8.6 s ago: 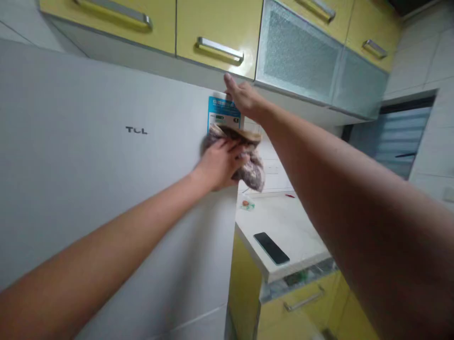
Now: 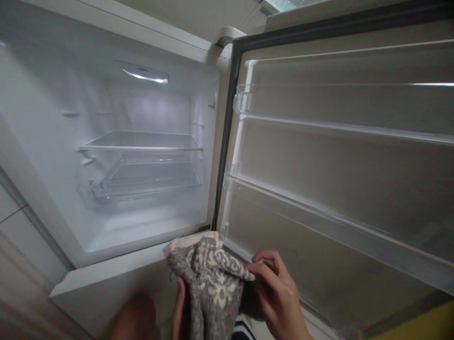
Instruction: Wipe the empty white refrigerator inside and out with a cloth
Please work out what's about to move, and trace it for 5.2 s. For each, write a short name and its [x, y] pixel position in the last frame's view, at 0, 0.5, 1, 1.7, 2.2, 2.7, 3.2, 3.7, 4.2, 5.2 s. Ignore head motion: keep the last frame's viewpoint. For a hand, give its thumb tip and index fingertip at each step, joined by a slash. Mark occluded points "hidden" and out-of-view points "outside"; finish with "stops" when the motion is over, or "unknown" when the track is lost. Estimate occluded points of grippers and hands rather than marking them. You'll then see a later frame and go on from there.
gray-brown patterned cloth: [211, 282] [237, 294] [174, 313] [309, 261] [292, 304] [277, 295] [255, 279] [275, 284] [259, 282] [257, 281]
right hand: [258, 270]/[246, 269] [322, 304]/[305, 269] [268, 323]/[260, 288] unknown

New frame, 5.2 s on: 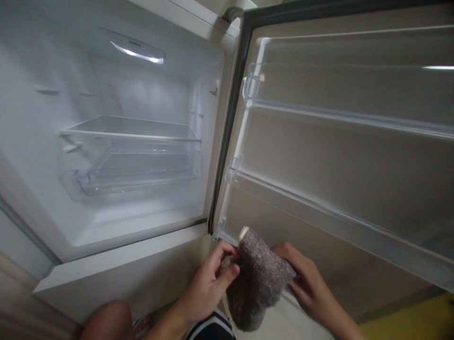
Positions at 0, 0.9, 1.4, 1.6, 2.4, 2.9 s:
gray-brown patterned cloth: [257, 277] [249, 280] [235, 277] [238, 278] [233, 277] [234, 283]
left hand: [242, 273]/[242, 256] [243, 242]/[244, 228] [227, 238]/[225, 227] [231, 238]/[229, 229] [229, 255]/[227, 235] [233, 261]/[226, 233]
right hand: [280, 275]/[270, 262] [274, 284]/[274, 244] [266, 260]/[263, 229] [273, 258]/[267, 228] [263, 258]/[255, 236] [268, 260]/[258, 243]

